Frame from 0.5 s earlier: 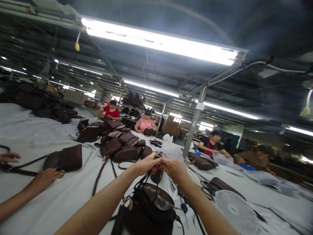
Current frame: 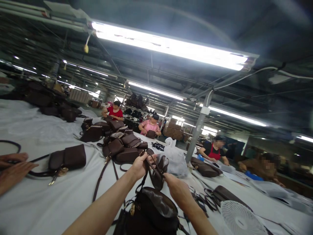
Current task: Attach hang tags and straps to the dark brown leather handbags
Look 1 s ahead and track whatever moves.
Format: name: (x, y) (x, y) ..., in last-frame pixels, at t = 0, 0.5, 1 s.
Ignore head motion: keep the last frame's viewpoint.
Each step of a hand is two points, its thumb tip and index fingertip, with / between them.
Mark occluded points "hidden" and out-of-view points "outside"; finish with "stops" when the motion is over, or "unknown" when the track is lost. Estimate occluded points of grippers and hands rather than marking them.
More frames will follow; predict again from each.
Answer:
dark brown leather handbag: (153, 213) (154, 219) (153, 229)
dark brown leather shoulder strap: (155, 167) (153, 175) (151, 189)
left hand: (149, 151)/(151, 157) (163, 160)/(157, 161) (157, 165)/(156, 170)
right hand: (169, 181)/(163, 179) (156, 178)/(154, 174) (145, 178)/(145, 177)

